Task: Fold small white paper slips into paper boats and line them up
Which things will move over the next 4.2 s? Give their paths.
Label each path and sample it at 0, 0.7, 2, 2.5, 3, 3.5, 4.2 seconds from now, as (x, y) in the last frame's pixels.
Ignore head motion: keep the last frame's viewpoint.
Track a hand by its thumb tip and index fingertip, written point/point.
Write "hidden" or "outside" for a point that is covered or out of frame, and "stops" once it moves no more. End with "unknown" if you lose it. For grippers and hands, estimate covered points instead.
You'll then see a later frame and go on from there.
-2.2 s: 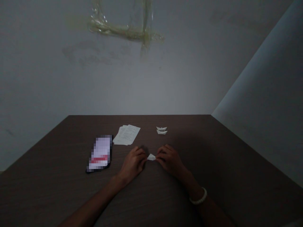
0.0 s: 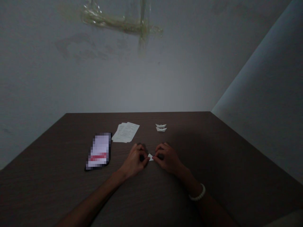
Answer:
left hand: (149, 158)/(147, 161) (149, 157)/(146, 161) (145, 158)/(143, 159) (146, 158)/(147, 155) (147, 160)/(151, 156) stops

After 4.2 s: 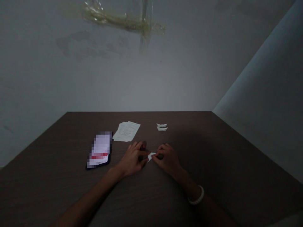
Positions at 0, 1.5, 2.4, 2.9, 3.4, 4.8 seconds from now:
right hand: (153, 156)/(155, 158) (155, 155)/(156, 156) (158, 153)/(158, 154) (160, 150)/(160, 152) (155, 157)/(153, 155) (153, 157)/(153, 157)

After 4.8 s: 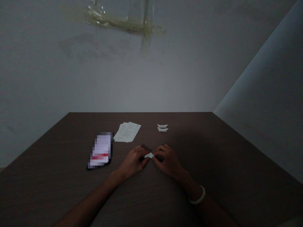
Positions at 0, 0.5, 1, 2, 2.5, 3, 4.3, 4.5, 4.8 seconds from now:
left hand: (148, 158)/(152, 154) (146, 157)/(151, 152) (147, 156)/(149, 152) (148, 157)/(151, 153) (147, 156)/(151, 155) (149, 153)/(147, 159) (150, 155)/(150, 157) (150, 156)/(152, 156) (149, 157)/(153, 157)
right hand: (154, 157)/(153, 158) (153, 157)/(153, 159) (153, 157)/(153, 159) (153, 156)/(150, 152) (152, 156)/(150, 153) stops

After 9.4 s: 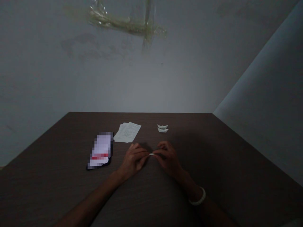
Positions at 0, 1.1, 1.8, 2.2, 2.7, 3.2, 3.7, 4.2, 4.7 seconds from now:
left hand: (148, 155)/(151, 156) (148, 155)/(150, 156) (148, 156)/(150, 157) (149, 158)/(152, 157) (148, 156)/(152, 157) (150, 159)/(150, 163) (149, 158)/(150, 162) (149, 156)/(150, 159) (148, 155)/(149, 156)

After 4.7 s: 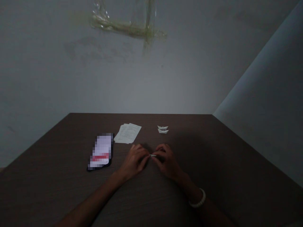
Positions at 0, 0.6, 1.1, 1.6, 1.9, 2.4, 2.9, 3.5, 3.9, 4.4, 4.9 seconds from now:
left hand: (148, 156)/(150, 158) (150, 159)/(151, 161) (149, 160)/(151, 163) (149, 161)/(151, 163) (149, 161)/(150, 164) (150, 160)/(152, 161) (150, 160)/(153, 160) (147, 154)/(150, 155) stops

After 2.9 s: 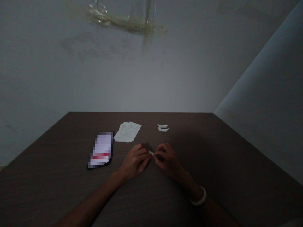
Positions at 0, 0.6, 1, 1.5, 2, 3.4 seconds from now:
left hand: (150, 158)/(153, 159) (147, 152)/(150, 153) (149, 154)/(150, 155) (150, 155)/(149, 153) (150, 155)/(149, 153) (146, 157)/(151, 154)

